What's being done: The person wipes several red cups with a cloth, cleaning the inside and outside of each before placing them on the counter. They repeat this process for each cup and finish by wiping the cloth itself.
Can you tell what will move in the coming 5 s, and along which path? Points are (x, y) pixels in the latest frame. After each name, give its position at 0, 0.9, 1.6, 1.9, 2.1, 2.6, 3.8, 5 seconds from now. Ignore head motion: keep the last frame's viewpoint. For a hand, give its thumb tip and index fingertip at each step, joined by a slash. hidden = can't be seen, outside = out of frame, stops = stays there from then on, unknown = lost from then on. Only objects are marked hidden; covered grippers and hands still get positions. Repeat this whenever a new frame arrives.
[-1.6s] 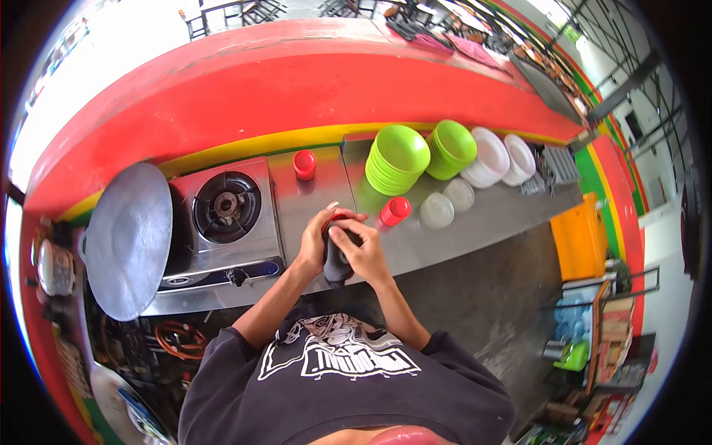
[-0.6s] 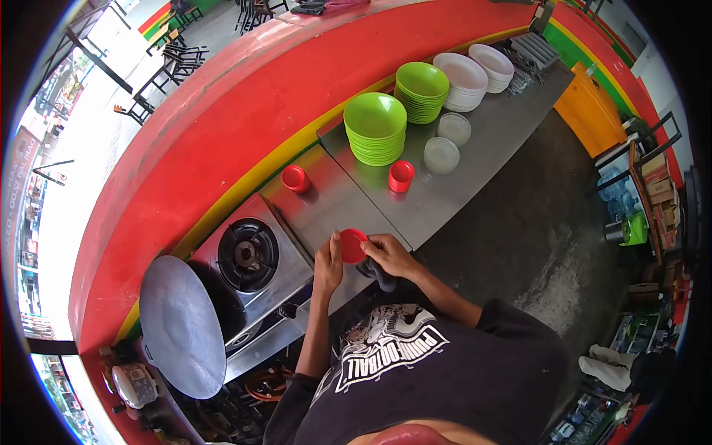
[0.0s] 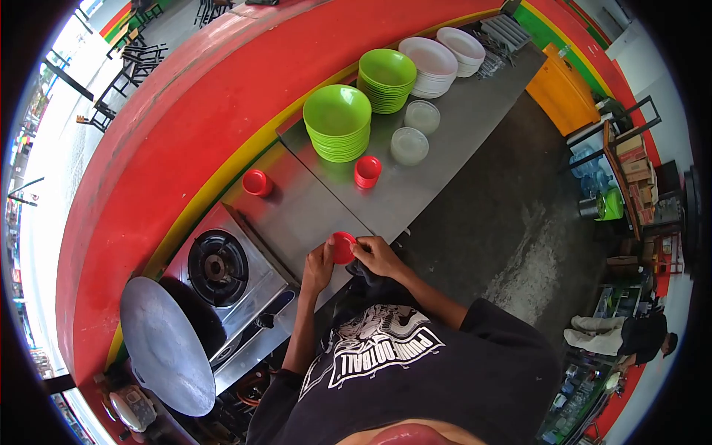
grey and pink cloth: (363, 273) (400, 184) (395, 185) (395, 185) (395, 183) (395, 190) (399, 201) (367, 226)
small red cup: (343, 247) (373, 163) (366, 166) (366, 167) (367, 165) (374, 164) (376, 158) (376, 158)
small red cup: (255, 181) (255, 181) (255, 181) (255, 181) (255, 181) (255, 181) (262, 180) (311, 224)
stack of small red cups: (258, 184) (258, 184) (258, 184) (258, 184) (258, 184) (258, 184) (265, 181) (311, 225)
left hand: (332, 239)/(333, 256) (367, 165)/(353, 157) (362, 161)/(360, 167) (361, 162)/(362, 169) (361, 162)/(363, 170) (372, 157)/(372, 160) (281, 177)/(249, 159) (318, 232)/(309, 211)
right hand: (351, 246)/(358, 256) (387, 162)/(392, 170) (371, 164)/(367, 164) (372, 164)/(366, 164) (374, 162)/(369, 164) (378, 165)/(384, 177) (388, 181)/(392, 182) (361, 196)/(366, 204)

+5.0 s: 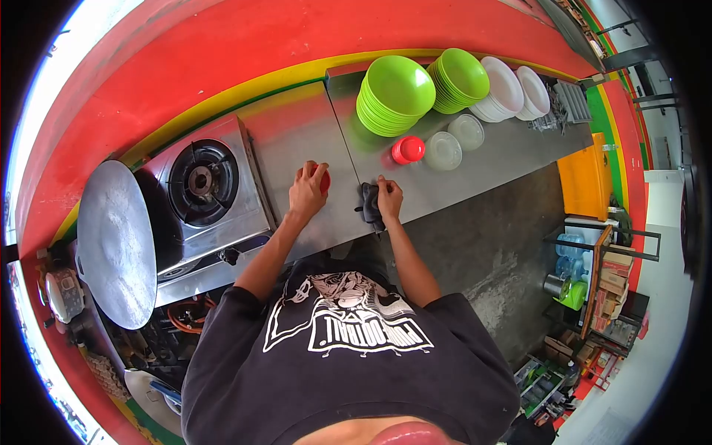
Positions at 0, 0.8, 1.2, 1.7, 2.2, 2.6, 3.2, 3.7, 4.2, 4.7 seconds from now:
grey and pink cloth: (370, 206) (376, 207) (383, 213) (371, 211) (369, 232) (370, 236) (365, 239) (384, 240) (379, 250) (376, 262)
small red cup: (319, 179) (311, 183) (310, 183) (350, 190) (369, 191) (365, 188) (360, 187) (369, 206) (376, 227) (396, 277)
left hand: (324, 191)/(327, 167) (325, 199)/(315, 168) (323, 195)/(317, 184) (358, 210)/(363, 196) (360, 184)/(376, 185) (361, 185)/(371, 178) (360, 187)/(368, 174) (376, 206)/(378, 194) (388, 220)/(385, 218) (398, 264)/(409, 266)
right hand: (380, 176)/(379, 185) (378, 202)/(390, 191) (392, 206)/(396, 202) (371, 193)/(371, 179) (366, 203)/(367, 197) (366, 202)/(366, 201) (363, 236)/(360, 202) (374, 202)/(368, 208) (379, 227)/(376, 227) (373, 260)/(373, 249)

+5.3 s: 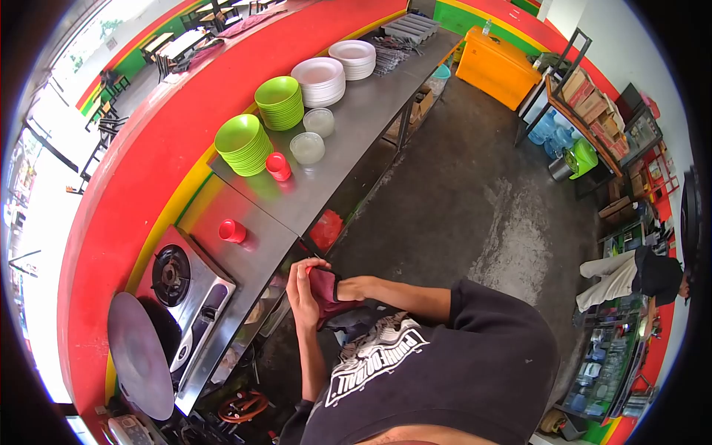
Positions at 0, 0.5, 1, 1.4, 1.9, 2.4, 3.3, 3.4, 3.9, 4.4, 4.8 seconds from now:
grey and pink cloth: (327, 295) (341, 299) (306, 275) (303, 289) (322, 312) (370, 324) (381, 309) (372, 314) (326, 275) (292, 262) (299, 297)
small red cup: (310, 275) (334, 282) (295, 258) (287, 290) (328, 307) (373, 323) (366, 305) (362, 320) hidden hidden hidden
left hand: (301, 267)/(318, 263) (322, 272)/(339, 270) (281, 253)/(298, 251) (274, 291)/(290, 278) (292, 314)/(304, 297) (379, 323)/(381, 308) (373, 304)/(359, 297) (367, 306)/(356, 304) (310, 259)/(308, 270) (278, 252)/(281, 259) (292, 284)/(293, 291)
right hand: (323, 296)/(321, 295) (330, 299)/(321, 278) (296, 270)/(294, 244) (288, 288)/(289, 252) (306, 306)/(298, 268) (357, 328)/(346, 301) (376, 300)/(377, 291) (368, 306)/(365, 296) (319, 266)/(323, 259) (283, 260)/(280, 246) (297, 290)/(278, 274)

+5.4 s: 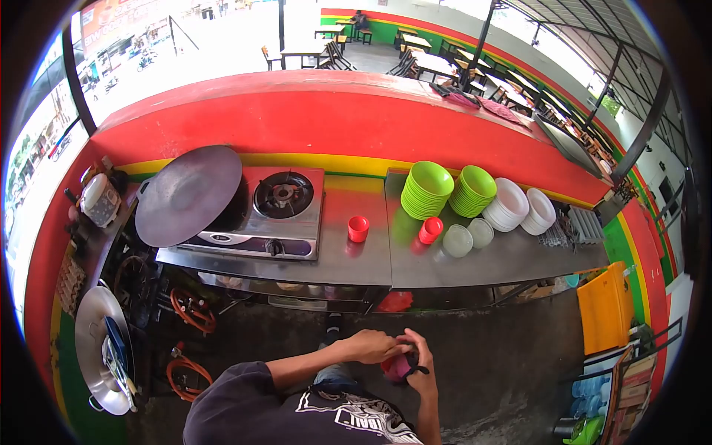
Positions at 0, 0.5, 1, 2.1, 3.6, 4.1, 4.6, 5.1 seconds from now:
grey and pink cloth: (400, 366) (395, 360) (435, 349) (420, 363) (415, 379) (397, 370) (394, 290) (404, 265)
small red cup: (388, 360) (397, 350) (406, 339) (429, 338) (412, 359) (393, 344) (392, 275) (404, 252)
left hand: (404, 349)/(390, 353) (400, 339)/(384, 341) (407, 323)/(399, 352) (427, 337)/(426, 343) (420, 358)/(415, 359) (396, 338)/(392, 342) (387, 281)/(394, 275) (398, 255)/(407, 249)
right hand: (400, 355)/(412, 329) (395, 348)/(402, 324) (447, 330)/(443, 323) (429, 344)/(437, 332) (420, 366)/(434, 353) (406, 354)/(410, 346) (399, 278)/(401, 276) (404, 258)/(412, 260)

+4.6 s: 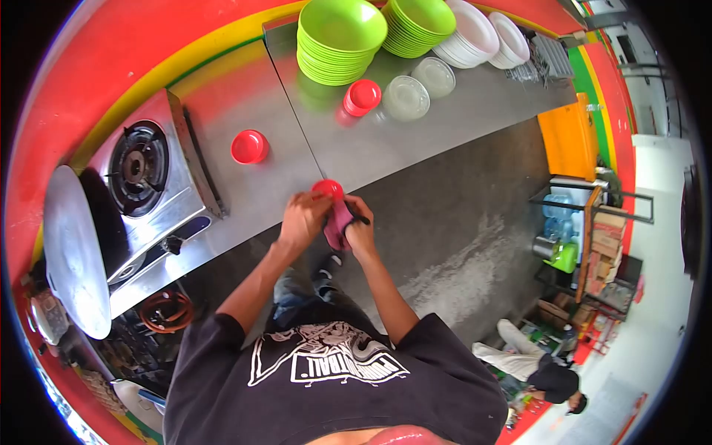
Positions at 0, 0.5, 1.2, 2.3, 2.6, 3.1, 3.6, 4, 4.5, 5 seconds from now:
grey and pink cloth: (338, 225) (339, 171) (331, 174) (382, 223) (429, 279) (426, 340) (436, 343) (423, 350) (427, 350) (414, 357)
small red cup: (327, 192) (331, 143) stops
small red cup: (247, 147) (247, 147) (250, 144) (345, 239) (402, 285) hidden hidden hidden hidden hidden
left hand: (324, 214)/(330, 201) (324, 159)/(334, 146) (260, 152)/(242, 125) (335, 225)/(334, 242) (395, 283)/(397, 283) (417, 329)/(418, 329) (430, 338)/(422, 321) (409, 337)/(404, 326) (412, 334)/(409, 320) (395, 336)/(396, 319)
right hand: (339, 205)/(341, 197) (334, 158)/(347, 156) (332, 158)/(340, 154) (393, 211)/(377, 213) (426, 282)/(424, 265) (427, 343)/(426, 331) (440, 345)/(437, 326) (424, 353)/(420, 340) (427, 351)/(426, 337) (411, 359)/(411, 337)

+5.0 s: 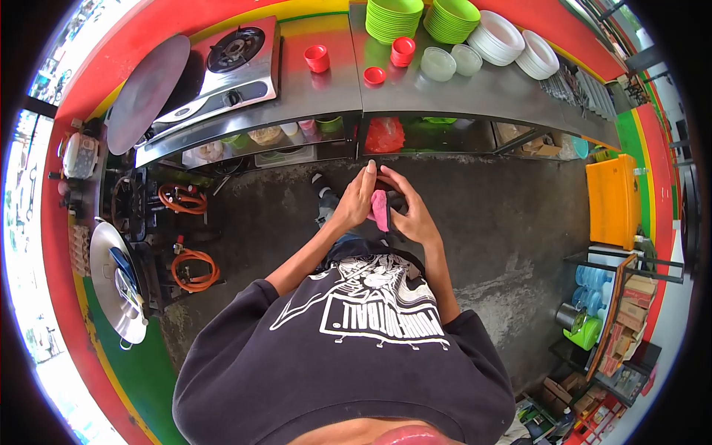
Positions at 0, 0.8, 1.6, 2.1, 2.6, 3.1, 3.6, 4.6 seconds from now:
grey and pink cloth: (383, 207) (387, 207) (390, 211) (407, 197) (404, 200) (428, 233) (444, 263) (450, 255)
small red cup: hidden hidden (386, 181) (392, 182) (386, 195) (405, 236) (415, 250) (431, 248)
left hand: (369, 166)/(379, 177) (381, 176)/(383, 184) (391, 179)/(391, 178) (398, 189)/(405, 170) (390, 191)/(387, 194) (409, 223)/(404, 236) (425, 232)/(424, 250) (434, 231)/(438, 242)
right hand: (379, 206)/(384, 169) (380, 191)/(390, 174) (391, 187)/(398, 176) (401, 188)/(405, 181) (398, 199)/(406, 188) (421, 237)/(429, 223) (440, 271)/(449, 252) (453, 246)/(452, 241)

